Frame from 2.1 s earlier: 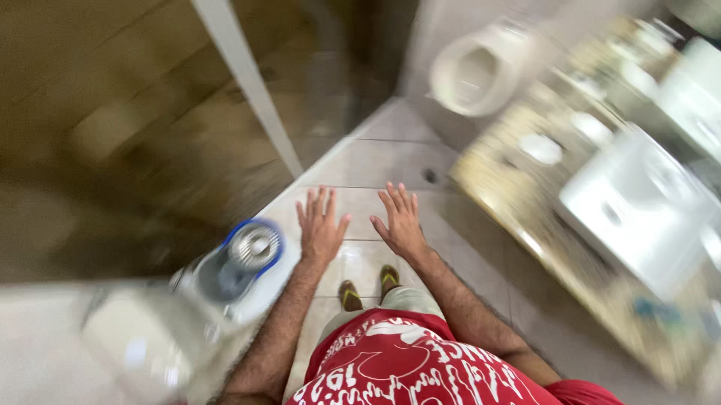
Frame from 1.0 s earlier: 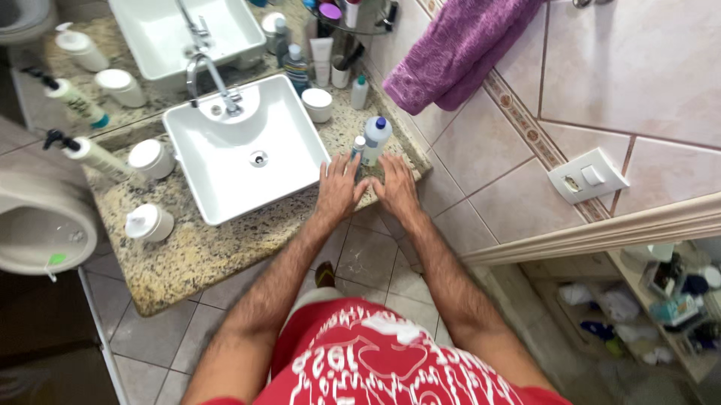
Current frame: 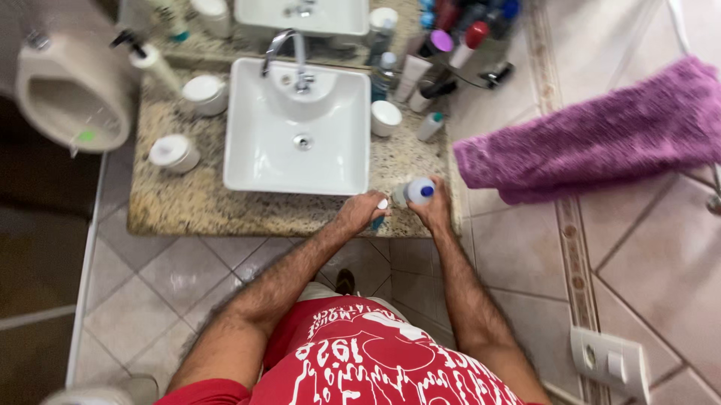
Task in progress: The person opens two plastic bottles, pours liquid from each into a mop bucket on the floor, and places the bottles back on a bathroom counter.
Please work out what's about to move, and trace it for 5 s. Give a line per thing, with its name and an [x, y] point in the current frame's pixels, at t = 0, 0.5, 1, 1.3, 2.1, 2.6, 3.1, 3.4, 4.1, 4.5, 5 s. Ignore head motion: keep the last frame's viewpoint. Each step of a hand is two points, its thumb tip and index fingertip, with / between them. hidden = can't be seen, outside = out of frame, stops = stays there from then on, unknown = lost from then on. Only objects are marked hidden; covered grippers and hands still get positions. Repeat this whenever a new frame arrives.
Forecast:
clear bottle of blue liquid: [379, 217] [275, 241] [186, 221] [167, 199] [150, 202] [84, 292] outside outside outside outside outside
translucent white plastic bottle: [415, 192] [323, 229] [180, 208] [158, 186] hidden hidden hidden hidden hidden hidden hidden
small white bottle cap: [383, 204] [245, 245] [128, 225] [110, 196] [78, 196] outside outside outside outside outside outside
small blue bottle cap: [427, 191] [331, 223] [179, 201] [156, 174] hidden hidden hidden hidden hidden hidden hidden
left hand: [389, 214]/[383, 198] [256, 251]/[248, 238] [139, 227]/[125, 216] [121, 202]/[107, 190] [102, 213]/[81, 204] outside outside outside outside outside outside
right hand: [408, 202]/[430, 176] [324, 240]/[329, 207] [174, 223]/[171, 188] [155, 201]/[154, 162] [33, 207]/[54, 187] outside outside outside outside outside outside

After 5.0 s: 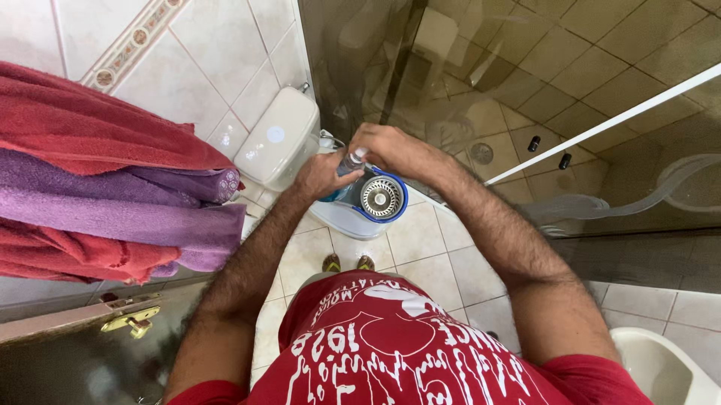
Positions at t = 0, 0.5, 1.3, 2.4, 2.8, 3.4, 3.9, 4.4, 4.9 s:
small white bottle cap: [360, 152] [376, 149] [386, 177] stops
left hand: [361, 173]/[346, 153] [347, 175]/[336, 157] [338, 182]/[326, 173] [338, 183]/[326, 174] [339, 183]/[328, 172] stops
right hand: [362, 162]/[352, 149] [374, 157]/[378, 146] [383, 184]/[387, 172] [382, 181]/[388, 171] stops

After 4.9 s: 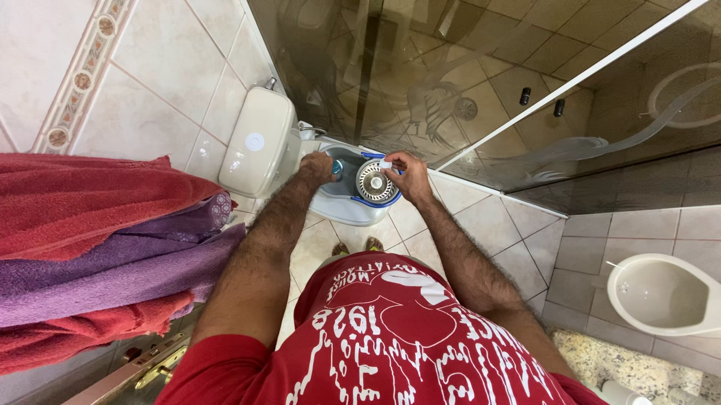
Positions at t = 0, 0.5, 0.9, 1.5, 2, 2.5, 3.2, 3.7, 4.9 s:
clear bottle of blue liquid: [336, 168] [334, 166] [323, 178] [344, 165] [335, 154] [337, 157] [350, 173] [365, 166] [325, 148]
small white bottle cap: [385, 164] [385, 163] [383, 163] [354, 138] [371, 94] hidden hidden hidden [382, 125]
left hand: [335, 180]/[322, 168] [338, 177]/[323, 167] [335, 174]/[318, 162] [359, 159]/[342, 138] [338, 138]/[338, 120] [335, 138]/[340, 120] [340, 129]/[323, 73] [329, 122]/[331, 109] [326, 140]/[345, 136]
right hand: [383, 171]/[388, 159] [382, 170]/[386, 158] [380, 170]/[384, 157] [360, 147]/[348, 130] [379, 94]/[369, 88] [340, 183]/[340, 164] [351, 193]/[347, 172] [362, 186]/[361, 168] [384, 122]/[374, 102]

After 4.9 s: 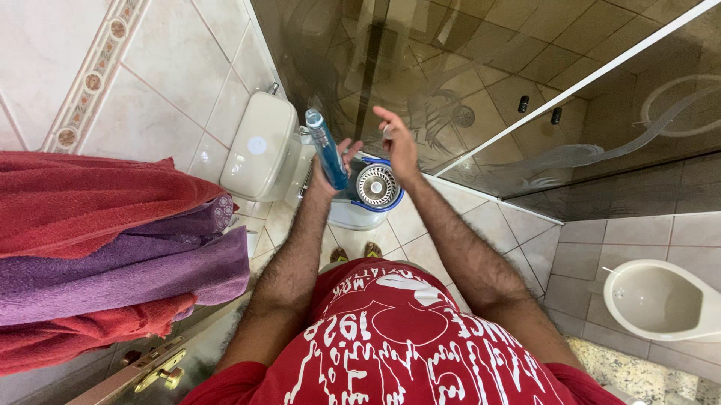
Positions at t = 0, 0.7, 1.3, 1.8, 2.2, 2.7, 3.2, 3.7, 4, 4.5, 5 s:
clear bottle of blue liquid: [328, 153] [335, 156] [347, 156] [350, 167] [351, 167] [353, 163] [355, 164] [358, 169] [372, 169] [509, 264] outside
small white bottle cap: [386, 130] [355, 115] [365, 123] [378, 138] [385, 139] [385, 132] [389, 137] [384, 141] [413, 153] [550, 298] outside
left hand: [329, 145]/[347, 141] [325, 134]/[341, 136] [335, 132]/[351, 141] [342, 143]/[352, 152] [346, 142]/[358, 152] [345, 138]/[352, 144] [347, 141]/[350, 140] [342, 151]/[338, 143] [348, 134]/[358, 138] [375, 165]/[374, 158] [554, 398]/[600, 395]
right hand: [389, 128]/[379, 108] [354, 124]/[348, 96] [370, 127]/[360, 112] [380, 150]/[374, 133] [375, 147]/[389, 143] [382, 139]/[388, 130] [384, 140]/[391, 130] [372, 145]/[388, 135] [401, 154]/[416, 147] [538, 287]/[553, 297] outside

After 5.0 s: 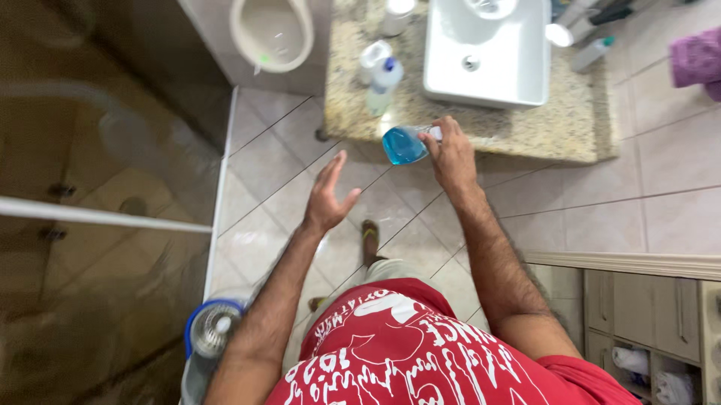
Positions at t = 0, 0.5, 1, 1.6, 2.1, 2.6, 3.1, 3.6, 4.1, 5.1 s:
clear bottle of blue liquid: [407, 144] [415, 109] [405, 87] [419, 96] stops
translucent white plastic bottle: [384, 85] [384, 85] [384, 85] [360, 91] [226, 253] [181, 396] [207, 389] [193, 403] [190, 395] [243, 235]
small white bottle cap: [435, 133] [431, 90] [412, 66] [433, 70] stops
small blue bottle cap: [390, 64] [390, 64] [390, 64] [361, 79] [220, 240] outside outside outside hidden hidden
left hand: [357, 189]/[340, 153] [416, 133]/[416, 92] [399, 117]/[396, 81] [357, 122]/[323, 92] [206, 288]/[185, 297] outside/[169, 404] outside/[176, 397] outside/[157, 404] outside/[158, 402] [224, 226]/[237, 211]
right hand: [421, 135]/[435, 126] [428, 91]/[437, 81] [408, 82]/[419, 51] [365, 103]/[357, 65] [239, 262]/[198, 238] outside outside outside outside [233, 284]/[212, 230]

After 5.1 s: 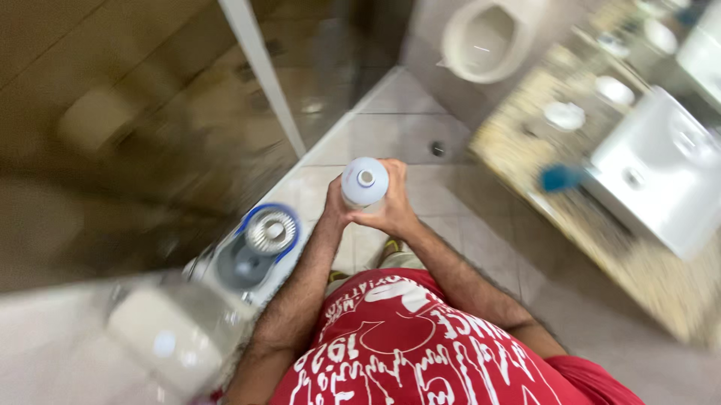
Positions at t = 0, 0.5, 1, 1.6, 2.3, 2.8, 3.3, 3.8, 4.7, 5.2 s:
translucent white plastic bottle: [365, 185] [527, 173] [539, 146] [524, 146] [541, 138] [461, 166] [323, 239] [264, 270] [264, 256] [264, 256]
small blue bottle cap: hidden [562, 174] hidden hidden hidden [529, 173] [529, 173] hidden hidden hidden
left hand: [351, 167]/[367, 163] [496, 159]/[491, 142] [516, 153]/[523, 122] [504, 159]/[515, 120] [507, 154]/[512, 117] [420, 183]/[413, 163] [302, 259]/[289, 248] [248, 307]/[230, 298] [252, 300]/[229, 291] [252, 298]/[230, 289]
right hand: [349, 215]/[372, 163] [507, 182]/[544, 163] [527, 147]/[560, 136] [513, 167]/[542, 156] [525, 144]/[551, 129] [452, 175]/[459, 158] [322, 258]/[312, 231] [268, 287]/[255, 259] [280, 269]/[264, 238] [282, 267]/[262, 235]

